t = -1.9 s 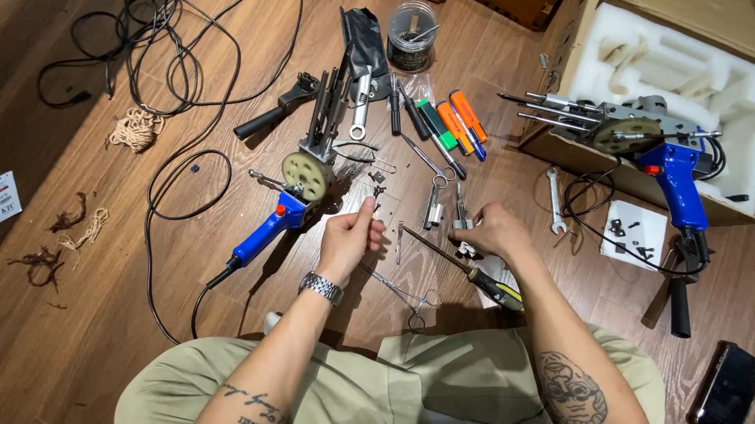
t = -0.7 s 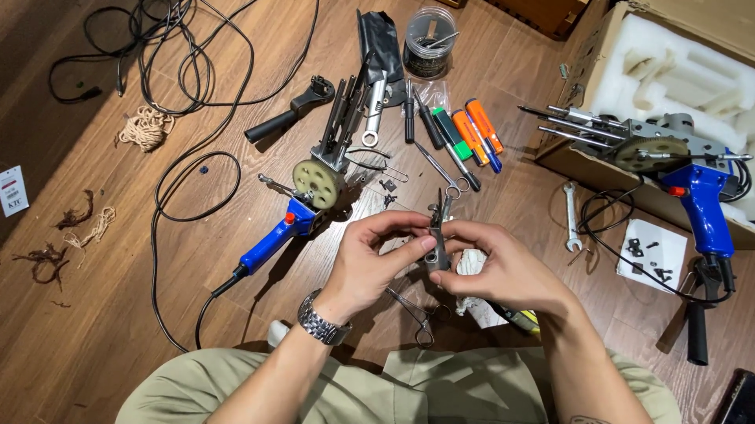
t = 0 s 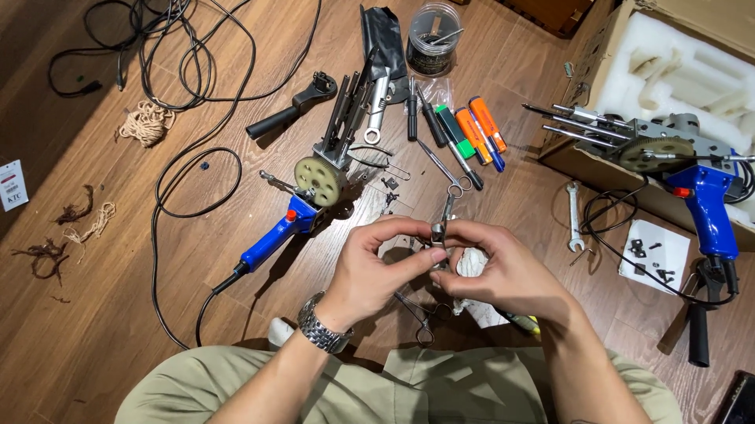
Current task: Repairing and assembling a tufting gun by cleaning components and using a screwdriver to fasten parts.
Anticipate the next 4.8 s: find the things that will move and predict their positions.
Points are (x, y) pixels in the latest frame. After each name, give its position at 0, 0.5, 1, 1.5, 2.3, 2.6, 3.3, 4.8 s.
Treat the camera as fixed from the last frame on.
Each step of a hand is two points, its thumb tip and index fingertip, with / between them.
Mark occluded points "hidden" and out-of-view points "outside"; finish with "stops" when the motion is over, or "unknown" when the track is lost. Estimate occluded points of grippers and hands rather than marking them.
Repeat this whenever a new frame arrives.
metal slider assembly with long scissor blade: (440, 236) (430, 229) (418, 224) (388, 206) (325, 181) (322, 180) (318, 179) (338, 206)
crumpled white tissue: (472, 263) (472, 263) (472, 263) (494, 222) (511, 229) stops
black-handled flathead screwdriver: (431, 120) (431, 120) (431, 120) (431, 120) (431, 120) (431, 120) (428, 118) (411, 253)
steel forceps with ring handles: (415, 314) (415, 314) (415, 314) (415, 314) (387, 292) (368, 297) (376, 316) (376, 316)
left hand: (440, 257)/(439, 231) (417, 227)/(420, 203) (403, 219)/(420, 203) (371, 199)/(386, 182) (306, 175)/(323, 156) (303, 173)/(319, 155) (303, 174)/(315, 157) (337, 204)/(331, 191)
right hand: (436, 278)/(423, 239) (434, 261)/(447, 216) (429, 265)/(438, 220) (486, 192)/(491, 200) (397, 305)/(405, 297) (370, 299)/(375, 288) (440, 135)/(438, 131) (449, 258)/(443, 230)

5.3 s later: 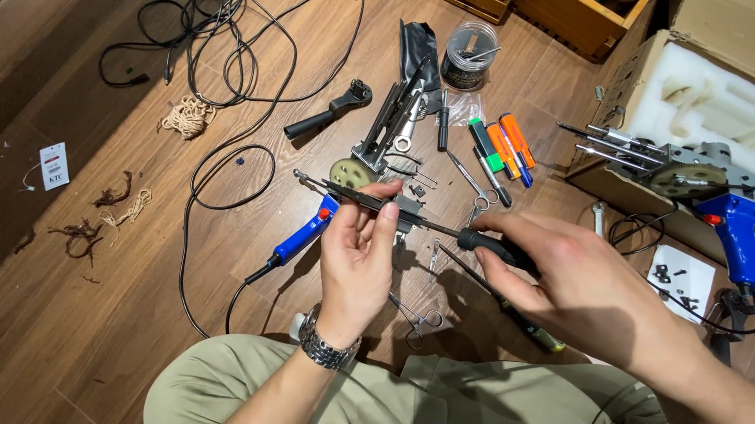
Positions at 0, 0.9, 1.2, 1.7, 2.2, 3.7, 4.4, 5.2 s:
metal slider assembly with long scissor blade: (377, 206) (381, 211) (381, 213) (379, 213) (379, 212) (372, 213) (378, 211) (403, 211)
black-handled flathead screwdriver: (480, 241) (456, 247) (471, 246) (471, 246) (470, 247) (450, 249) (498, 245) (497, 207)
left hand: (390, 210)/(394, 197) (393, 214)/(396, 204) (390, 214)/(395, 202) (393, 216)/(399, 206) (392, 217)/(397, 203) (382, 214)/(390, 202) (367, 202)/(377, 196) (379, 207)/(399, 199)
right hand: (477, 260)/(474, 230) (472, 280)/(441, 245) (466, 258)/(455, 237) (466, 256)/(456, 237) (466, 257)/(458, 239) (444, 263)/(456, 272) (515, 255)/(486, 247) (457, 218)/(455, 215)

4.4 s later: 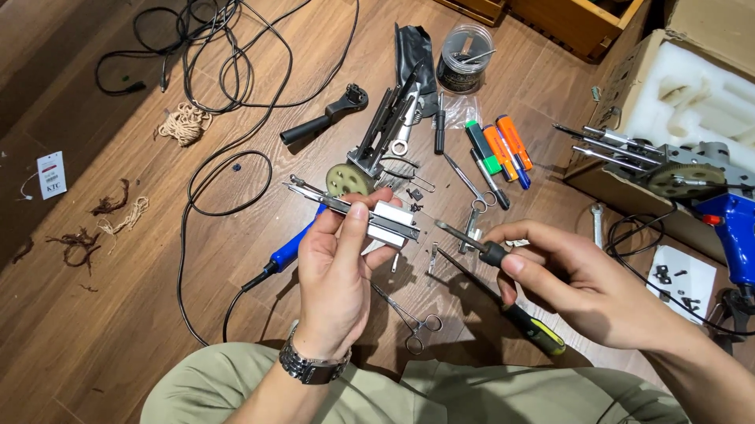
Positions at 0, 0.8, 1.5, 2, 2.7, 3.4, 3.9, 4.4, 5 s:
metal slider assembly with long scissor blade: (370, 219) (397, 217) (399, 233) (388, 228) (391, 224) (372, 219) (367, 215) stops
black-handled flathead screwdriver: (491, 252) (484, 214) hidden (510, 219) (520, 201) (505, 239) (512, 264) stops
small metal slider block with short bar: (471, 231) (471, 231) (471, 231) (471, 231) (471, 231) (471, 231) (460, 228) (448, 216) (445, 216)
left hand: (358, 210)/(369, 204) (372, 214)/(392, 205) (371, 207)/(402, 215) (396, 228)/(397, 201) (409, 229)/(412, 208) (391, 219)/(388, 200) (383, 210)/(380, 197) (379, 208)/(380, 198) (377, 204)/(381, 198)
right hand: (509, 261)/(480, 253) (450, 225)/(448, 221) (420, 237)/(422, 230) (481, 222)/(481, 208) (508, 215)/(517, 196) (481, 241)/(494, 234) (455, 234)/(458, 221) (446, 224)/(451, 211) (465, 218)/(469, 208)

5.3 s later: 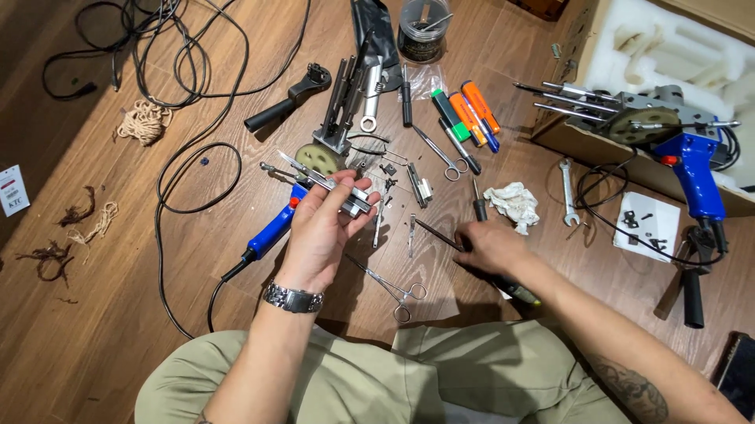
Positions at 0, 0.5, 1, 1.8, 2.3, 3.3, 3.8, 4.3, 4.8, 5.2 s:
metal slider assembly with long scissor blade: (337, 191) (337, 193) (352, 196) (348, 179) (334, 175) (346, 187) (348, 185) (336, 187) stops
slim black-handled screwdriver: (406, 100) (406, 100) (406, 100) (406, 98) (446, 136) (433, 220) (420, 230) (399, 227) (400, 221) (405, 221)
long yellow-and-black screwdriver: (488, 273) (539, 219) (542, 212) stops
left hand: (348, 179)/(353, 174) (349, 183)/(354, 177) (366, 196)/(370, 181) (357, 175)/(365, 163) (349, 173)/(351, 151) (373, 194)/(375, 175) (366, 198)/(370, 175) (353, 196)/(355, 174) stops
right hand: (460, 260)/(462, 250) (516, 198)/(510, 187) (522, 182)/(523, 184) (401, 120)/(415, 109) (460, 168)/(451, 162) (438, 231)/(426, 211) (423, 234)/(403, 214) (405, 239)/(404, 242) (406, 234)/(408, 237) (413, 223)/(405, 231)

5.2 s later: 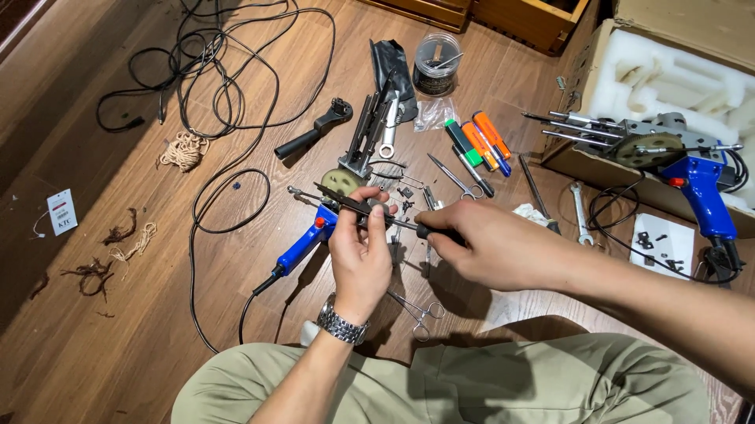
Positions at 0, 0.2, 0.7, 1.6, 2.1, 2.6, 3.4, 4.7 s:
metal slider assembly with long scissor blade: (357, 206) (357, 209) (358, 209) (358, 210) (361, 211) (364, 213) (371, 216) (371, 217)
slim black-handled screwdriver: (426, 231) (423, 233) (410, 228) (419, 228) (439, 223) (440, 222) (440, 224) (436, 226)
left hand: (375, 209)/(376, 191) (375, 211)/(375, 192) (375, 212)/(374, 191) (378, 215)/(375, 197) (381, 213)/(378, 194) (382, 213)/(379, 193) (390, 216)/(387, 197) (388, 218)/(385, 199)
right hand: (433, 235)/(424, 243) (430, 244)/(428, 254) (440, 254)/(437, 259) (434, 242)/(434, 252) (442, 235)/(438, 234) (448, 219)/(447, 243) (440, 215)/(447, 237) (442, 237)/(442, 238)

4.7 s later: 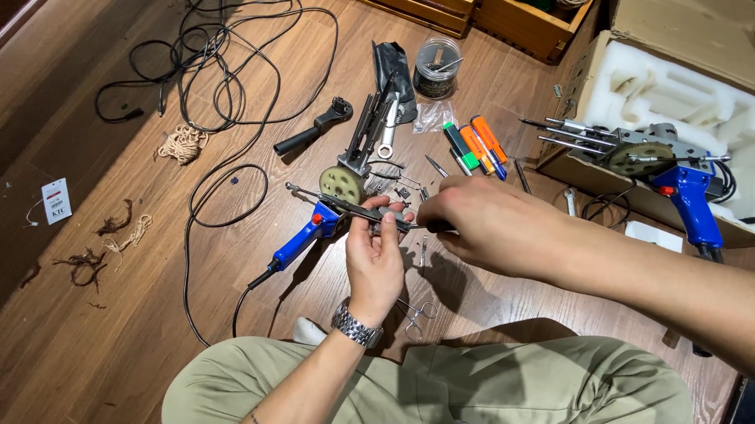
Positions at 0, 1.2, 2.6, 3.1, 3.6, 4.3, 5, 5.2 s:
right hand: (440, 235)/(440, 237) (451, 223)/(442, 236) (451, 229)/(474, 237) (446, 228)/(458, 229) stops

